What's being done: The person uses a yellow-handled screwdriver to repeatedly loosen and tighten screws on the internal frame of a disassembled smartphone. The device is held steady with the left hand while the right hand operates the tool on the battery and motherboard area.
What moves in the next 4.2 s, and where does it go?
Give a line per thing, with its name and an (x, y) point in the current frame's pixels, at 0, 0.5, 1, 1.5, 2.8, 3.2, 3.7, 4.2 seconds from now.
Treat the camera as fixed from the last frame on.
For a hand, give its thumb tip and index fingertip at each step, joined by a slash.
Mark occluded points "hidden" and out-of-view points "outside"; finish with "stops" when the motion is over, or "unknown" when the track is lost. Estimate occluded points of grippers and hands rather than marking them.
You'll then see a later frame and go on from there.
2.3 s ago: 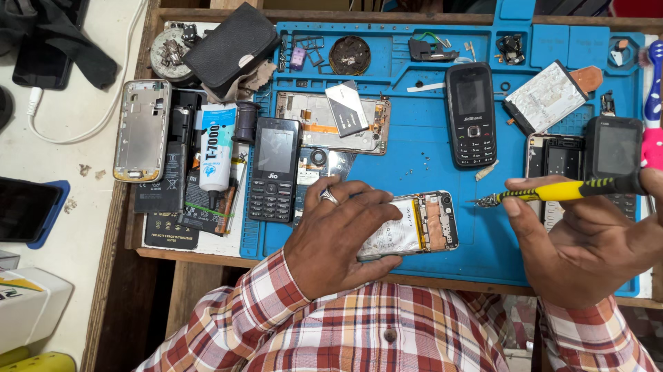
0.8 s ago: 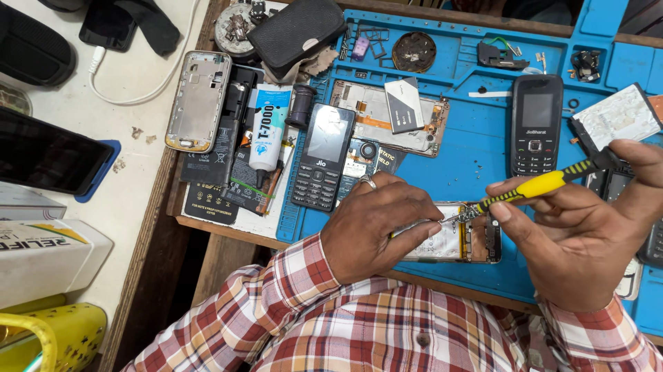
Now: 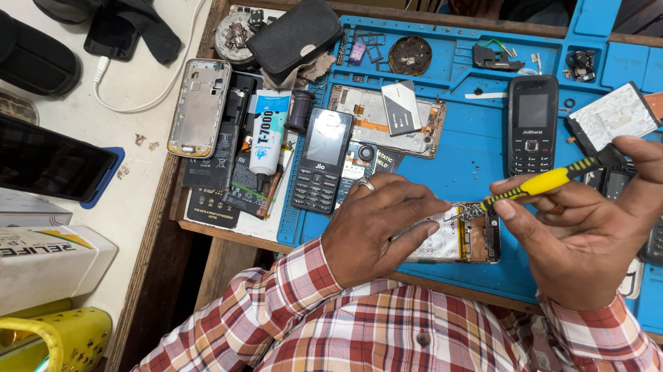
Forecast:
yellow and black screwdriver: (544, 183) (540, 194) (531, 203) (560, 206) (638, 204) outside (645, 197) (587, 207)
opened smartphone with exposed silver battery: (436, 232) (436, 232) (436, 232) (436, 234) (451, 228) stops
left hand: (432, 232)/(443, 208) (435, 232)/(435, 221) (433, 233)/(433, 223) (438, 244)/(436, 211) (452, 266)/(462, 188) (448, 270)/(467, 197) (452, 268)/(461, 191) (452, 267)/(459, 187)
right hand: (510, 201)/(608, 148) (503, 210)/(611, 162) (492, 217)/(600, 173) (521, 219)/(614, 171) (585, 215)/(597, 203) (601, 206)/(609, 199) (591, 208)/(602, 200) (547, 226)/(661, 181)

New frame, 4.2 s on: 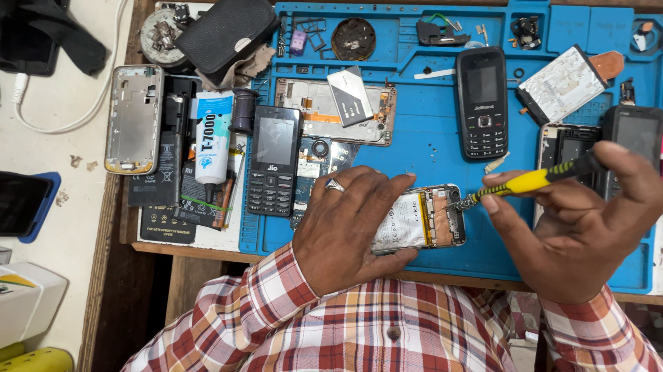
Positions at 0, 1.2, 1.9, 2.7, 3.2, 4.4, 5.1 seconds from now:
yellow and black screwdriver: (527, 182) (490, 211) (475, 208) (473, 204) (475, 200) (469, 202) (473, 206)
right hand: (496, 203)/(586, 150) (463, 223)/(535, 182) (447, 220)/(514, 183) (447, 226)/(492, 178) (446, 221)/(510, 176) (441, 227)/(491, 172) (449, 223)/(492, 185)

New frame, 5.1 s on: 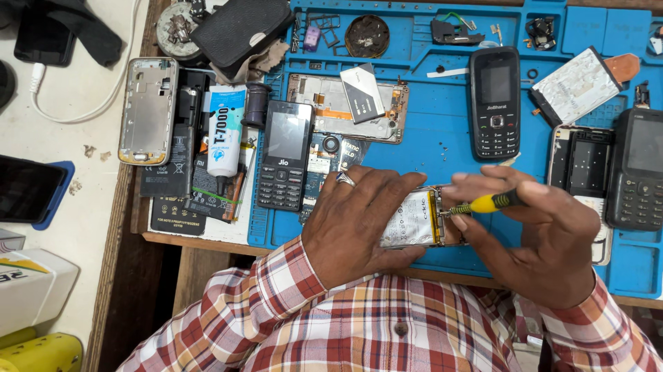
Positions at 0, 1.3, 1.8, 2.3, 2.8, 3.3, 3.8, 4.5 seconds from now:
yellow and black screwdriver: (485, 204) (482, 207) (487, 198) (490, 198) (480, 203) (484, 204) (483, 205) (534, 171)
right hand: (459, 221)/(506, 182) (455, 220)/(513, 173) (454, 210)/(536, 162) (456, 214)/(527, 163) (447, 224)/(511, 173) (456, 217)/(521, 169) (445, 206)/(526, 189) (488, 191)/(585, 136)

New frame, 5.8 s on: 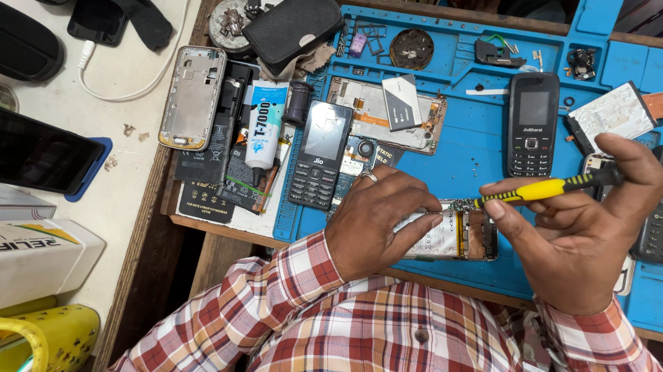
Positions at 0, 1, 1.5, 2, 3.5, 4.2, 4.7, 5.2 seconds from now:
yellow and black screwdriver: (540, 190) (642, 213) (653, 212) (642, 209) (633, 209) (628, 211) (591, 223) (610, 235)
left hand: (436, 223)/(434, 211) (400, 189)/(401, 180) (401, 189)/(403, 187) (427, 153)/(437, 144) (465, 169)/(467, 163) (510, 251)/(512, 213) (477, 253)/(486, 235) (470, 251)/(476, 237)
right hand: (502, 202)/(594, 140) (580, 215)/(583, 205) (593, 215)/(619, 195) (586, 214)/(600, 189) (584, 213)/outside (584, 221)/outside (549, 230)/(651, 178) (545, 238)/(624, 197)

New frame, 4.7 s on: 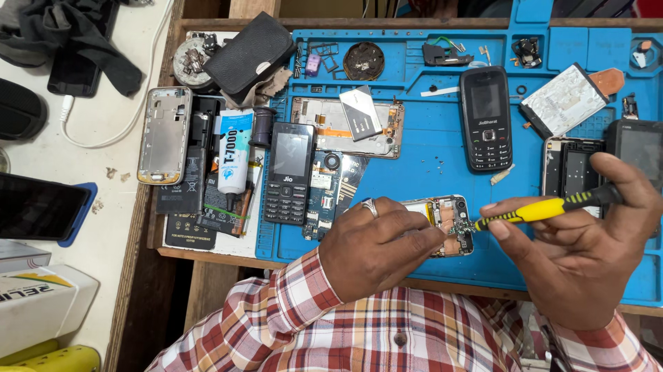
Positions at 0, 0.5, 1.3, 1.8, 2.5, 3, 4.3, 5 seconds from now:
yellow and black screwdriver: (540, 210) (556, 219) (583, 275) (579, 276) (568, 289) (557, 215) (514, 222) (519, 220)
left hand: (439, 253)/(442, 235) (431, 252)/(434, 238) (421, 262)/(433, 261) (421, 260)/(432, 261) (424, 253)/(432, 252) (422, 270)/(415, 201) (412, 276)/(423, 204) (411, 274)/(421, 202)
right hand: (505, 222)/(585, 160) (502, 230)/(558, 182) (522, 262)/(520, 273) (520, 263)/(519, 269) (500, 283)/(501, 266) (530, 223)/(572, 184) (483, 218)/(556, 204) (488, 218)/(562, 201)

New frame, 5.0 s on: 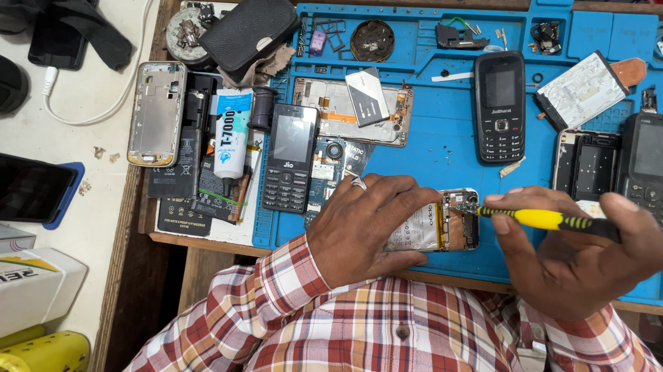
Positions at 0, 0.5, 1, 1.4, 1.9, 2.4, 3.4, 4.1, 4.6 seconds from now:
yellow and black screwdriver: (539, 218) (539, 216) (547, 222) (547, 231) (532, 234) (521, 222) (525, 211) (503, 206) (507, 213)
opened smartphone with exposed silver battery: (416, 221) (418, 221) (418, 221) (418, 221) (418, 221) (418, 221) (418, 221) (422, 212) (431, 216)
left hand: (419, 268)/(435, 195) (435, 245)/(429, 215) (429, 242)/(420, 231) (428, 246)/(419, 232) (425, 245)/(418, 234) (409, 225)/(421, 213) (421, 243)/(423, 231) (418, 239)/(416, 223) (424, 236)/(419, 222)
right hand: (504, 214)/(590, 201) (508, 215)/(589, 172) (508, 220)/(610, 177) (510, 229)/(614, 189) (499, 234)/(601, 196) (491, 227)/(565, 196) (488, 216)/(500, 226) (468, 222)/(533, 164) (478, 226)/(548, 170)

